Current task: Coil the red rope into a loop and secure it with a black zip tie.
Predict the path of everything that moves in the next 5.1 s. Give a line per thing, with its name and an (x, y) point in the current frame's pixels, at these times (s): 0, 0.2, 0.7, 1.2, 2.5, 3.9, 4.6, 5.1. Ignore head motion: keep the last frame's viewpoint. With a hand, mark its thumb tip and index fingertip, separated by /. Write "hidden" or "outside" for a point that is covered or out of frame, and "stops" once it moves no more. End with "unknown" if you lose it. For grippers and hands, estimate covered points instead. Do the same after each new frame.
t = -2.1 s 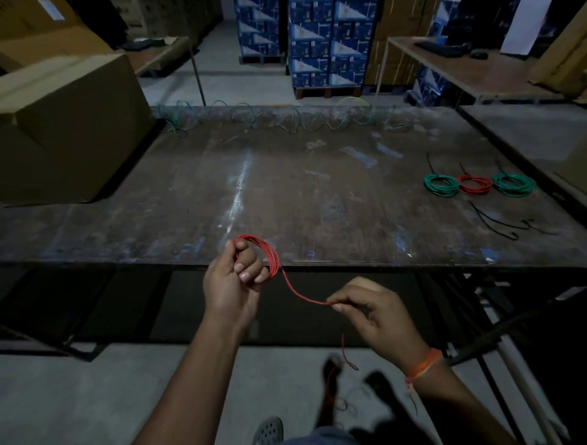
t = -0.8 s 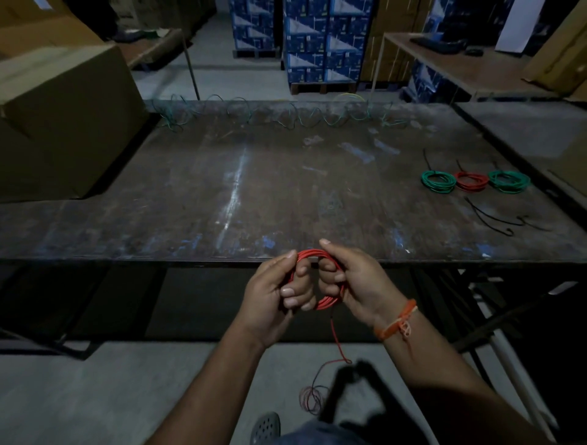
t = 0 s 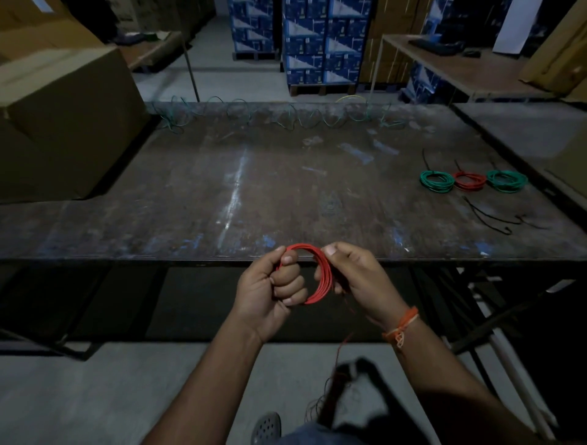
red rope: (306, 273) (286, 267) (264, 266) (288, 275) (263, 257) (218, 231) (239, 233) (254, 261)
left hand: (285, 248)/(287, 262) (263, 247)/(264, 259) (238, 247)/(249, 255) (281, 249)/(298, 272) (255, 234)/(262, 248) (203, 219)/(210, 223) (238, 224)/(247, 244) (240, 238)/(236, 260)
right hand: (328, 248)/(317, 264) (335, 286)/(333, 280) (339, 300)/(332, 297) (295, 267)/(285, 257) (278, 223)/(268, 250) (272, 260)/(266, 262) (246, 232)/(245, 230) (286, 288)/(287, 297)

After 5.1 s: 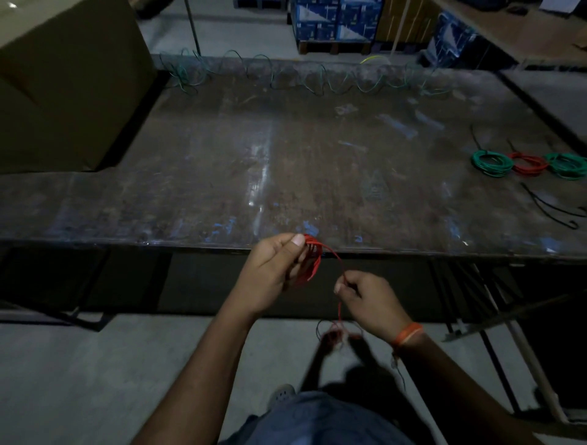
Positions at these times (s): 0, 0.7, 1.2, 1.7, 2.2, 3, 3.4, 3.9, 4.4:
red rope: (309, 258) (387, 335) (399, 316) (395, 310) (368, 290) (331, 232) (314, 205) (268, 194) (279, 196)
left hand: (304, 235)/(299, 261) (423, 333)/(410, 364) (435, 305)/(435, 339) (400, 284)/(403, 313) (351, 252)/(360, 283) (318, 207)/(332, 227) (293, 185)/(299, 191) (243, 176)/(252, 185) (277, 182)/(284, 206)
right hand: (337, 285)/(339, 295) (431, 356)/(429, 365) (424, 302)/(419, 308) (412, 343)/(412, 346) (378, 259)/(362, 259) (356, 195)/(338, 230) (340, 197)/(338, 214) (336, 233)/(328, 234) (292, 222)/(284, 214)

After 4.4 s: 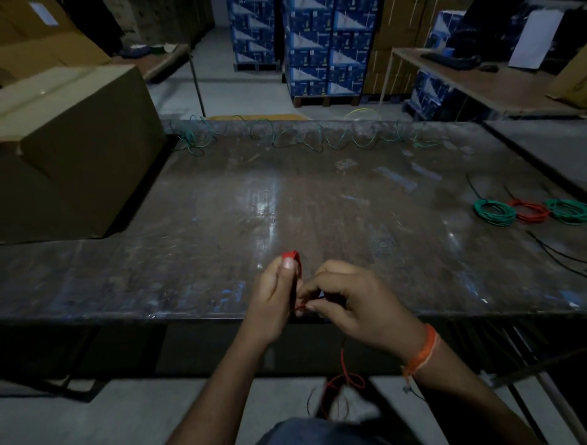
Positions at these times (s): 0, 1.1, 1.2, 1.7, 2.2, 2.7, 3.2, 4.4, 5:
red rope: (294, 273) (326, 302) (324, 307) (315, 314) (253, 290) (284, 304) (319, 299) (438, 250) (402, 235)
left hand: (291, 257)/(300, 282) (312, 278)/(317, 310) (304, 280)/(308, 311) (299, 284)/(316, 306) (228, 272)/(231, 284) (272, 279)/(288, 308) (307, 279)/(323, 303) (420, 222)/(434, 239) (377, 216)/(391, 223)
right hand: (309, 301)/(301, 293) (339, 284)/(337, 281) (335, 283)/(338, 283) (329, 275)/(325, 295) (327, 341)/(318, 346) (307, 346)/(285, 336) (329, 293)/(330, 286) (444, 221)/(436, 244) (425, 254)/(424, 246)

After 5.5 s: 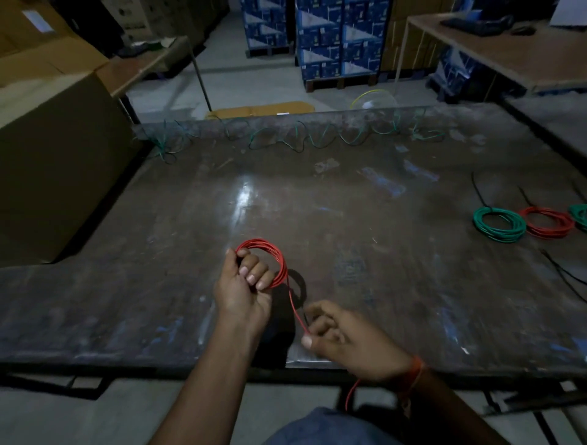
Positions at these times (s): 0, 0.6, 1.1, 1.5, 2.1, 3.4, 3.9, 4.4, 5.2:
red rope: (262, 264) (230, 276) (233, 297) (231, 304) (229, 296) (239, 307) (246, 325) (239, 312) (235, 296)
left hand: (234, 247)/(243, 256) (229, 259)/(241, 279) (220, 273)/(231, 300) (221, 271)/(229, 296) (215, 265)/(212, 281) (241, 295)/(238, 317) (239, 300)/(257, 319) (227, 281)/(227, 307) (215, 261)/(223, 285)
right hand: (303, 341)/(302, 317) (241, 288)/(236, 287) (246, 264)/(240, 258) (239, 274)/(250, 296) (250, 299)/(253, 280) (243, 384)/(231, 389) (271, 303)/(266, 299) (274, 269)/(268, 270) (258, 296)/(264, 301)

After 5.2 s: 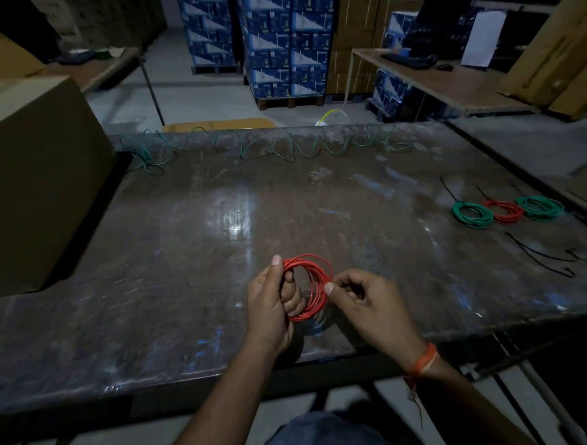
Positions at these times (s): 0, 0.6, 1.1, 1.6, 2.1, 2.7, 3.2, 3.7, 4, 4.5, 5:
red rope: (305, 289) (312, 292) (317, 289) (364, 272) (435, 240) (449, 229) (460, 236) (472, 238) (472, 238) (470, 238) (465, 242)
black zip tie: (539, 263) (539, 263) (539, 263) (539, 263) (539, 263) (539, 263) (539, 263) (535, 258) (519, 255) (514, 228) (481, 236)
left hand: (278, 258)/(290, 280) (293, 258)/(298, 281) (296, 254)/(306, 279) (344, 235)/(351, 262) (425, 214)/(435, 230) (439, 207)/(441, 211) (453, 213)/(452, 223) (463, 216)/(462, 224) (461, 216)/(463, 224) (462, 214)/(462, 222) (460, 217)/(457, 220)
right hand: (327, 286)/(332, 290) (335, 280)/(328, 277) (331, 280)/(327, 282) (376, 266)/(367, 254) (444, 210)/(422, 238) (449, 200)/(449, 223) (480, 224)/(470, 231) (530, 261)/(539, 261) (527, 264)/(532, 261) (508, 230)/(511, 227) (485, 235)/(483, 232)

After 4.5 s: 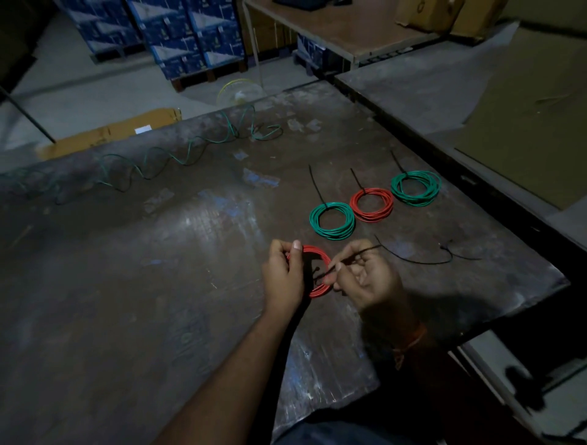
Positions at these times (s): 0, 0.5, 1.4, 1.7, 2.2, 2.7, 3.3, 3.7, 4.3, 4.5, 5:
black zip tie: (341, 262) (323, 266) (312, 253) (320, 254) (311, 247) (310, 245) (312, 245) (317, 251) (311, 227) (311, 227) (301, 219)
left hand: (296, 241)/(298, 252) (300, 241)/(302, 243) (303, 247)/(303, 257) (308, 244)/(302, 259) (309, 245)/(306, 257) (308, 245)/(305, 260) (310, 244)/(312, 256) (310, 245)/(312, 257) (312, 246)/(314, 259) (313, 248)/(314, 259) (308, 244)/(309, 257)
right hand: (337, 265)/(338, 261) (327, 265)/(322, 263) (317, 265)/(314, 264) (331, 237)/(329, 228) (321, 242)/(318, 243) (316, 242)/(316, 247) (313, 242)/(314, 246) (307, 231)/(315, 245) (312, 192)/(312, 202) (314, 189)/(309, 196) (301, 228)/(297, 229)

